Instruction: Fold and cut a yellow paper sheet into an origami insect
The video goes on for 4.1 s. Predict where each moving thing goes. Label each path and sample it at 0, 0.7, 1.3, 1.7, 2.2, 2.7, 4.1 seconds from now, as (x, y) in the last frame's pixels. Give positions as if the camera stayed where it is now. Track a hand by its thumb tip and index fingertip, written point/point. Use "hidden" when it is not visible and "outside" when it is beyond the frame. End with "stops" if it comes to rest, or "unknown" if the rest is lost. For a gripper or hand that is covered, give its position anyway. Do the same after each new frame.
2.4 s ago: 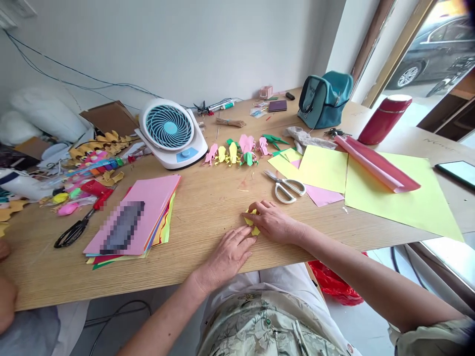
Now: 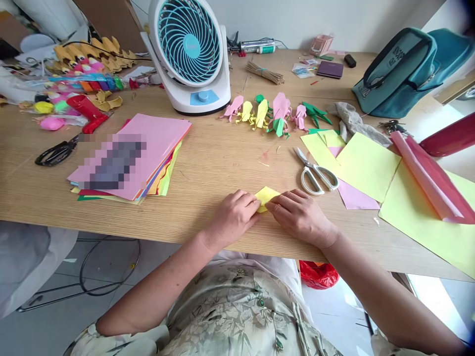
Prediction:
left hand: (261, 214)/(260, 208) (252, 209)/(257, 209) (248, 199)/(251, 206) (246, 198)/(249, 203) (244, 198)/(248, 202) (245, 197)/(249, 204) (251, 199)/(250, 201)

